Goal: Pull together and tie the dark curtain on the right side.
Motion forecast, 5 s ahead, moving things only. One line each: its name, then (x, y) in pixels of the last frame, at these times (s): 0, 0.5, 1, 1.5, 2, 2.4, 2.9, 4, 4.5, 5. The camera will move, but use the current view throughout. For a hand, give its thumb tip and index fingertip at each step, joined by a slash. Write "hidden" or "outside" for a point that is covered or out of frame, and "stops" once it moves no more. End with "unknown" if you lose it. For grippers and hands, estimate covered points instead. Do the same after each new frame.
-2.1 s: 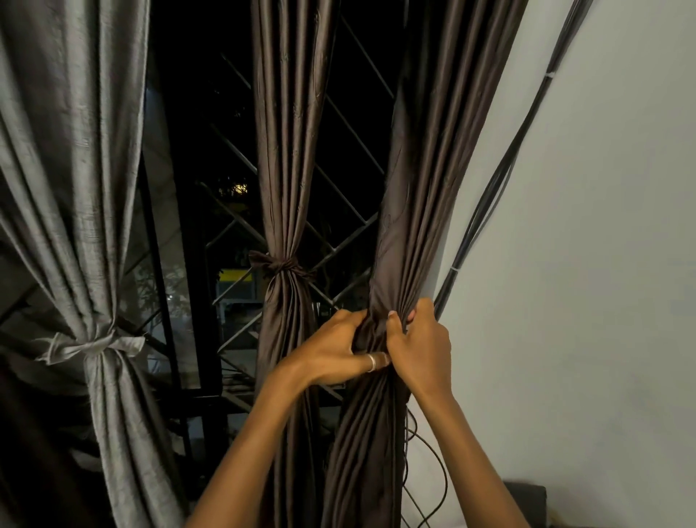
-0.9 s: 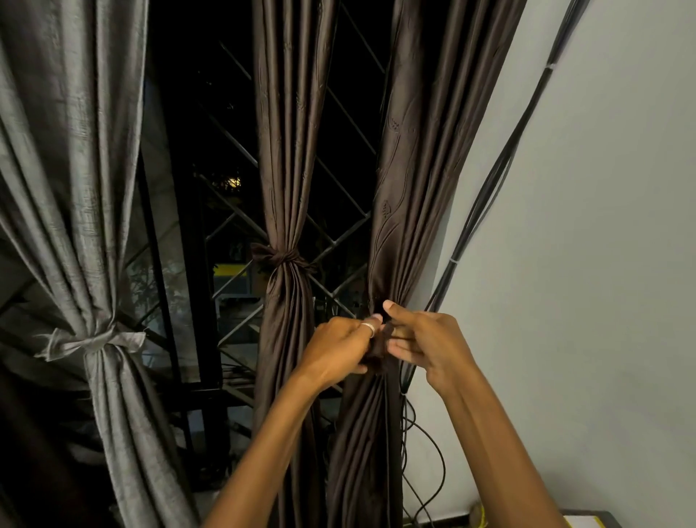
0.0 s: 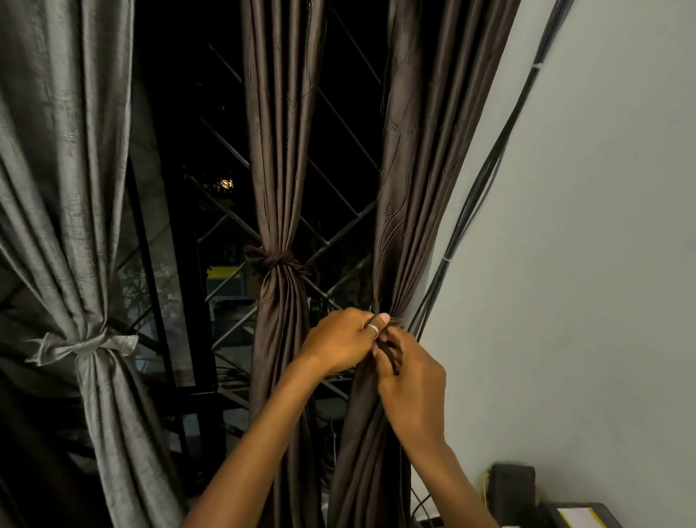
dark brown curtain: (389, 292) (395, 287) (394, 266) (385, 276) (389, 266) (391, 271) (397, 284) (391, 285) (398, 279) outside
dark brown curtain tie: (388, 344) (389, 326) (387, 312) (384, 315) (382, 312) (380, 315) (386, 320) (386, 314) (388, 304) (395, 295)
left hand: (385, 312)/(380, 345) (387, 314)/(393, 311) (381, 318)/(381, 322) (379, 313)/(375, 315) (379, 299)/(375, 305) (374, 304)/(370, 306) (380, 313)/(378, 307) (356, 318)/(358, 306) (353, 308)/(355, 303) (326, 405)/(325, 401)
right hand: (377, 350)/(377, 325) (396, 346)/(382, 323) (392, 299)/(387, 289) (374, 346)/(382, 325) (362, 332)/(377, 312) (382, 322)/(385, 300) (396, 326)/(395, 321) (416, 315)/(416, 308) (413, 316)/(418, 303) (391, 392)/(390, 396)

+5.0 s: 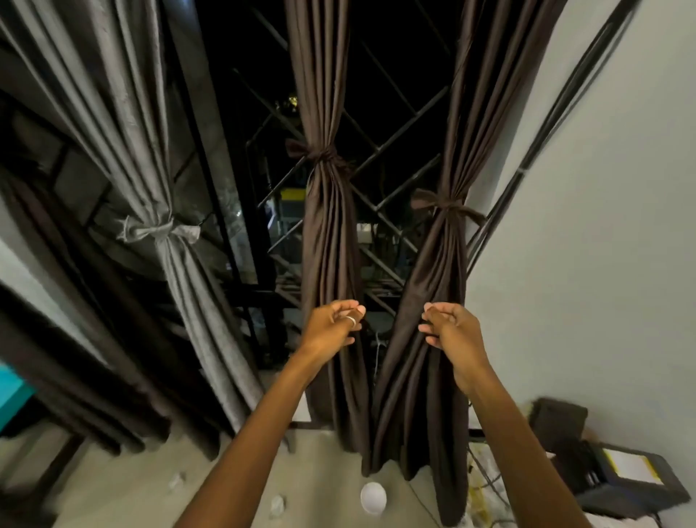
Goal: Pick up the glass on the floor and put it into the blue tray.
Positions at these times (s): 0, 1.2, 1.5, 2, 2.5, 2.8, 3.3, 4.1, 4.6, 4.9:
clear patterned glass: (177, 480) (177, 480) (177, 480) (177, 480) (177, 480) (177, 480) (177, 480) (177, 480) (171, 487) (161, 482)
left hand: (360, 309)/(360, 306) outside outside (45, 475)/(59, 468) (38, 458)/(44, 472) (19, 453)/(24, 465) (69, 468)/(74, 480) (150, 483)/(156, 479) (157, 490)/(165, 480) (148, 482)/(156, 475)
right hand: (428, 306)/(426, 310) (122, 508)/(118, 517) (83, 509)/(84, 514) (103, 460)/(106, 467) (99, 450)/(103, 456) (64, 457)/(76, 461) (100, 475)/(101, 488) (176, 482)/(187, 480) (173, 487)/(177, 477) (162, 483)/(167, 472)

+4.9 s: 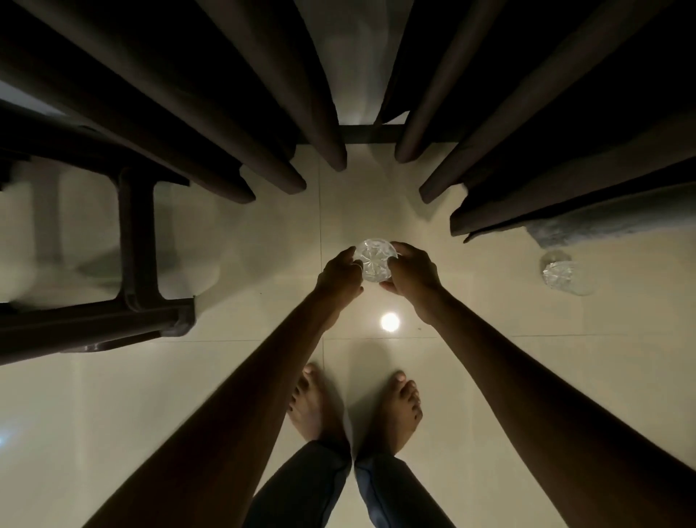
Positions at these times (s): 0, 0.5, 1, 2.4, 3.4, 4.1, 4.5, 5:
clear patterned glass: (375, 259) (391, 307) hidden hidden outside outside stops
left hand: (356, 263)/(353, 245) (356, 317)/(362, 275) unknown
right hand: (396, 267)/(385, 244) (452, 330)/(416, 282) unknown

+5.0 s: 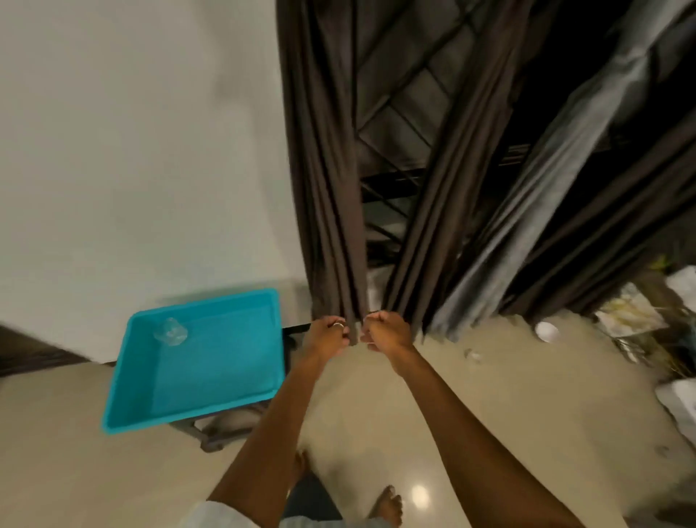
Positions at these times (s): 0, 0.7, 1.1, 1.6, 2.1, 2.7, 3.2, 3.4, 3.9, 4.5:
clear patterned glass: (473, 356) (473, 356) (473, 356) (473, 356) (473, 356) (476, 360) (489, 355) (499, 339) (510, 293) (413, 323)
left hand: (338, 328)/(347, 329) (515, 311)/(520, 312) (524, 307)/(527, 310) (513, 325)/(514, 327) (493, 350)/(501, 347) (479, 365)/(466, 357) (493, 352)/(487, 349) (504, 340)/(494, 334) (515, 293)/(508, 291) (413, 337)/(414, 339)
right hand: (368, 324)/(362, 328) (552, 324)/(540, 321) (560, 313)/(550, 313) (546, 322)/(542, 324) (511, 340)/(507, 341) (485, 355)/(484, 351) (498, 349)/(494, 346) (513, 333)/(509, 330) (529, 286)/(517, 284) (430, 320)/(418, 318)

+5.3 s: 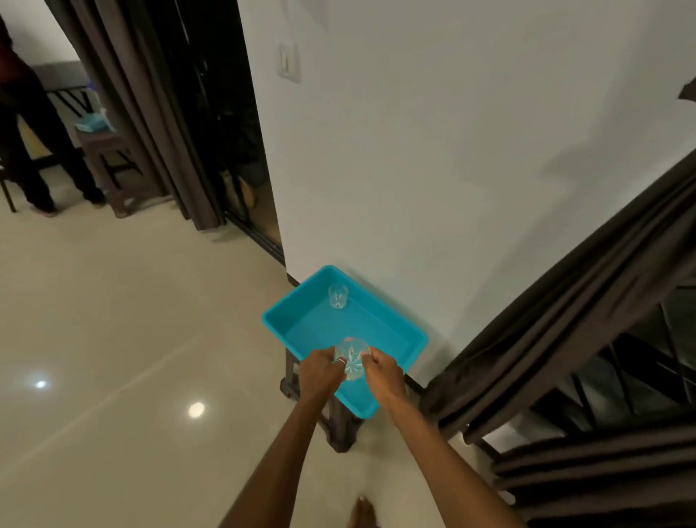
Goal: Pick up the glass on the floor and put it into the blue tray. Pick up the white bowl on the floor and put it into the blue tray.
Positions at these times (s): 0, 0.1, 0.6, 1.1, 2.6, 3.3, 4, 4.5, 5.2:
clear patterned glass: (352, 358) (349, 345) (350, 315) (350, 306) (362, 320) stops
left hand: (342, 361)/(343, 370) (338, 347)/(341, 354) (341, 309)/(339, 321) (337, 302)/(346, 300) (354, 314)/(348, 311) (372, 321)/(372, 326) outside outside outside
right hand: (366, 356)/(360, 365) (362, 345)/(358, 356) (357, 311)/(360, 314) (357, 304)/(354, 304) (365, 317)/(370, 320) (384, 323)/(385, 323) outside outside outside

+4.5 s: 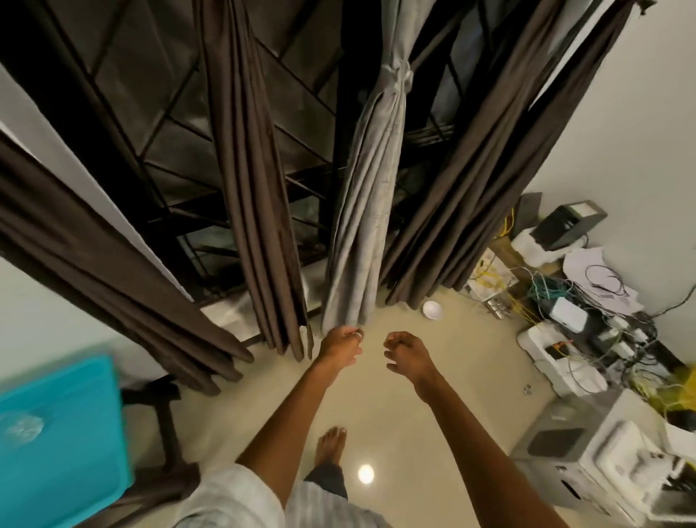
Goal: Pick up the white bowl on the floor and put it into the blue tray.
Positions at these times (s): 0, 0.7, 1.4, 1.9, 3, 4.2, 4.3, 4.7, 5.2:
small white bowl: (432, 310) (432, 310) (432, 310) (432, 310) (432, 310) (434, 314) (433, 316) (453, 319) (491, 330)
left hand: (359, 335)/(363, 332) (445, 296)/(446, 299) (497, 282)/(499, 284) (486, 285)/(485, 291) (460, 313)/(454, 314) (436, 322)/(433, 318) (436, 324)/(430, 320) (459, 332)/(447, 325) (501, 347)/(485, 343)
right hand: (390, 346)/(384, 344) (472, 300)/(467, 296) (519, 279)/(512, 278) (505, 282)/(497, 281) (462, 301)/(457, 301) (440, 310)/(432, 309) (440, 311)/(431, 311) (458, 314)/(454, 312) (493, 315)/(479, 315)

